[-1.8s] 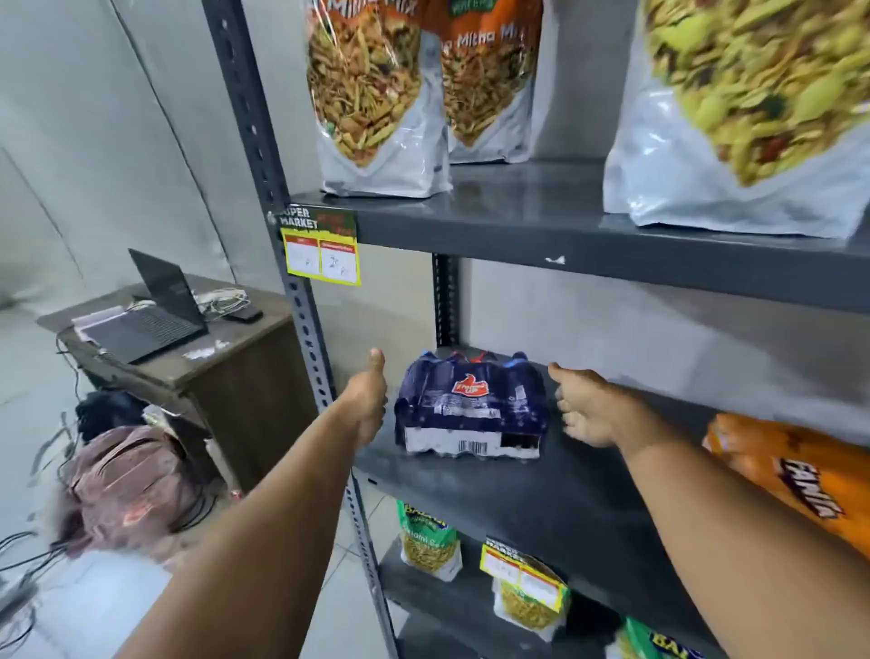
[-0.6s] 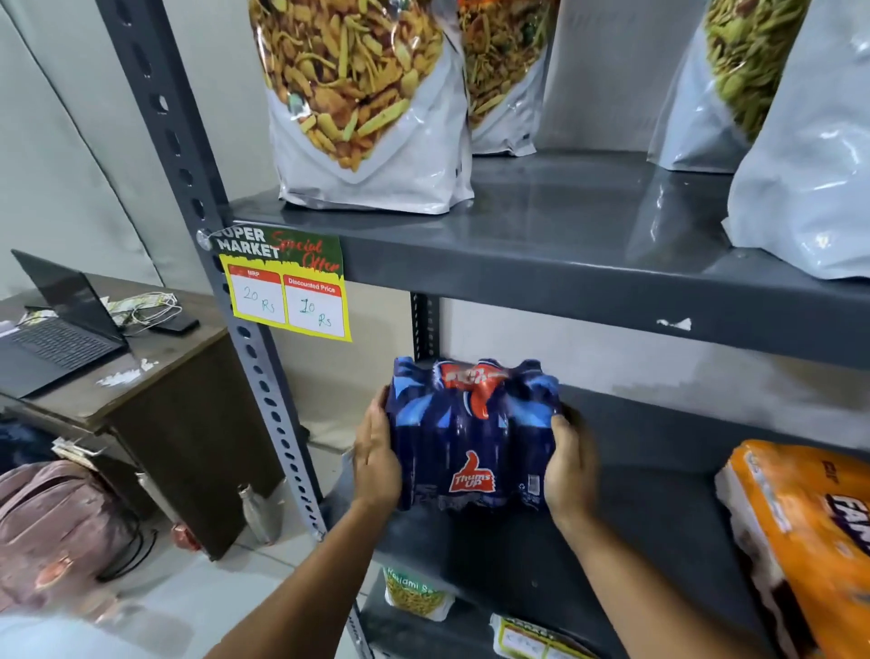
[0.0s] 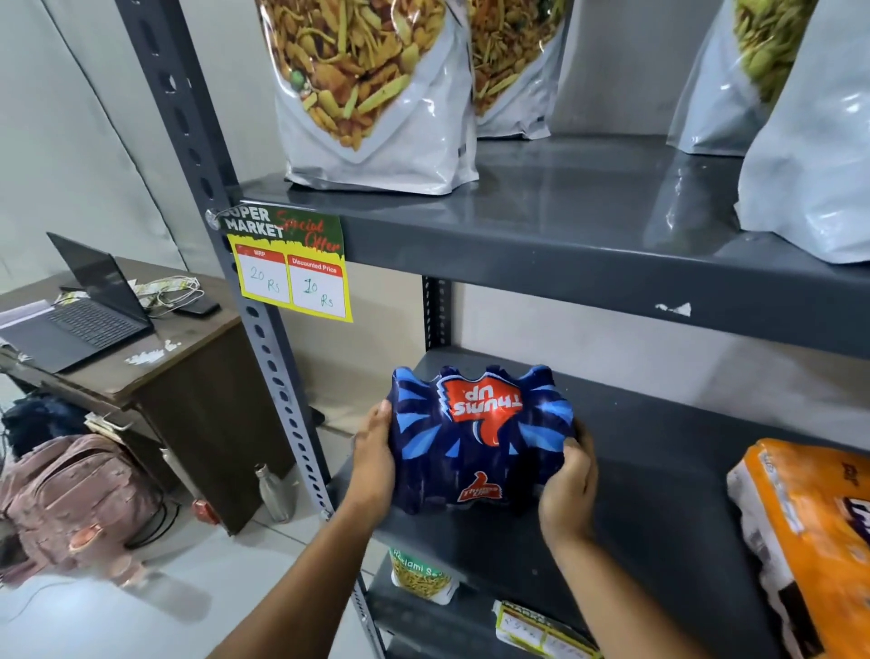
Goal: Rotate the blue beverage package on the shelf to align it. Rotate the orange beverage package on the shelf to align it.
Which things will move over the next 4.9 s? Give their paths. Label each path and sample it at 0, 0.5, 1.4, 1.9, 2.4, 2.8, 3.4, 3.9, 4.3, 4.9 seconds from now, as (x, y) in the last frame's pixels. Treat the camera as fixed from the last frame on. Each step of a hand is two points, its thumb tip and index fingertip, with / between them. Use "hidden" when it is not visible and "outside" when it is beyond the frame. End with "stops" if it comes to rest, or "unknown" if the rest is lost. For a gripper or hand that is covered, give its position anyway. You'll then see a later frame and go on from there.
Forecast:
blue Thums Up bottle pack: (478, 439) (473, 447) (490, 440) (491, 441) (465, 460) (407, 429) stops
orange Fanta bottle pack: (813, 543) (813, 543) (813, 543) (813, 543) (813, 543) (813, 543) outside (809, 552) (788, 537) (852, 555)
left hand: (384, 399)/(409, 404) (370, 448)/(399, 438) (399, 380)/(427, 383) (388, 407)/(423, 417) (376, 427)/(386, 413) (760, 541)/(723, 479) (835, 538)/(807, 497) (713, 507)/(743, 519) (780, 618)/(679, 556) (707, 469)/(749, 485)
right hand: (564, 441)/(551, 414) (548, 375)/(525, 377) (558, 462)/(557, 430) (567, 433)/(534, 427) (574, 446)/(558, 427) outside outside (791, 511)/(793, 485) (817, 406)/(790, 406) outside

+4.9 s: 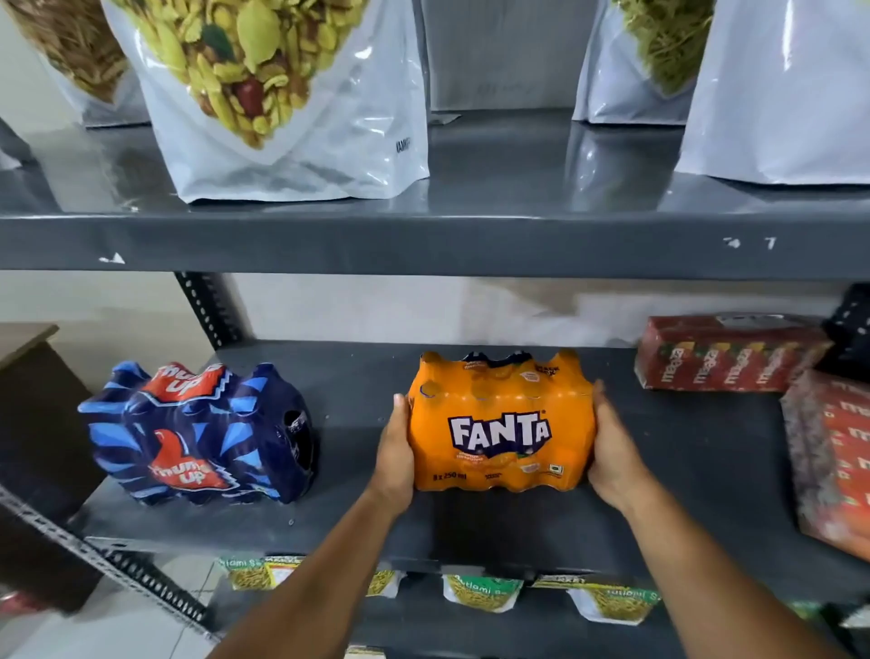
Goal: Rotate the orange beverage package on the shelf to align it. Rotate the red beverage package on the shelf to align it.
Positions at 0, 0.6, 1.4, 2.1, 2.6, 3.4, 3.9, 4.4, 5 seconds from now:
orange Fanta bottle pack: (500, 424) (500, 453) stops
red Maaza carton pack: (832, 459) (832, 459) (832, 459) (822, 454) (760, 440) (736, 435) (760, 465) (759, 475) (755, 477)
left hand: (402, 391)/(448, 395) (392, 426)/(429, 428) (778, 467)/(729, 405) (788, 478)/(812, 465) (782, 449)/(763, 446) (688, 413)/(712, 418) (712, 440)/(721, 443) (731, 455)/(728, 455) (739, 454)/(733, 458)
right hand: (598, 379)/(555, 382) (595, 425)/(559, 424) outside (852, 444)/outside (761, 402)/(741, 402) outside outside outside outside

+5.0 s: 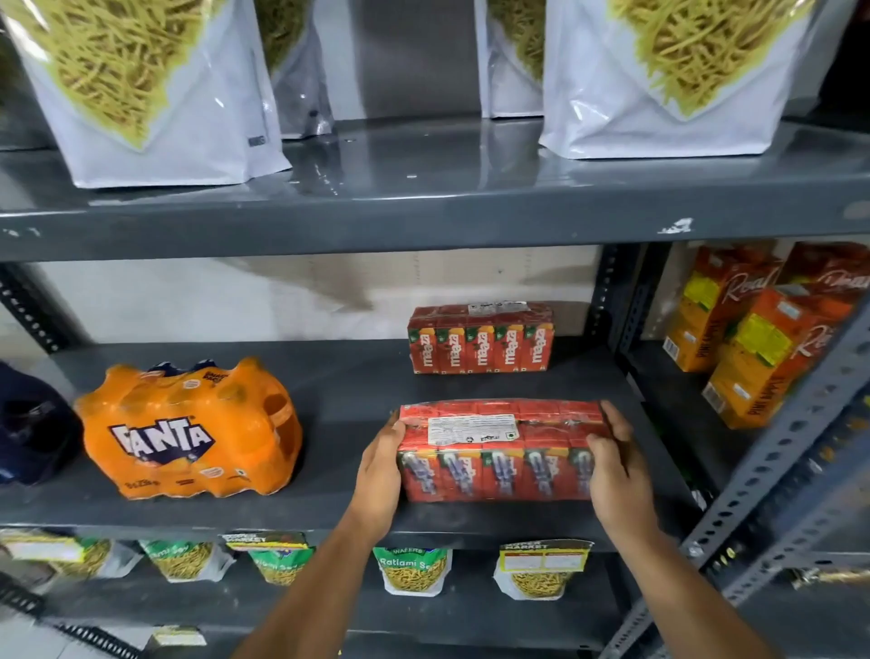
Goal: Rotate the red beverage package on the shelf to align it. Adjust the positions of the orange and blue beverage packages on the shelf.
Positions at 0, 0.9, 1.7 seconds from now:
red Maaza carton pack: (500, 450) (531, 451) (531, 451)
left hand: (402, 422)/(421, 428) (73, 394)/(135, 405) outside/(30, 439)
right hand: (598, 436)/(599, 403) (272, 375)/(262, 387) (242, 394)/(267, 378)

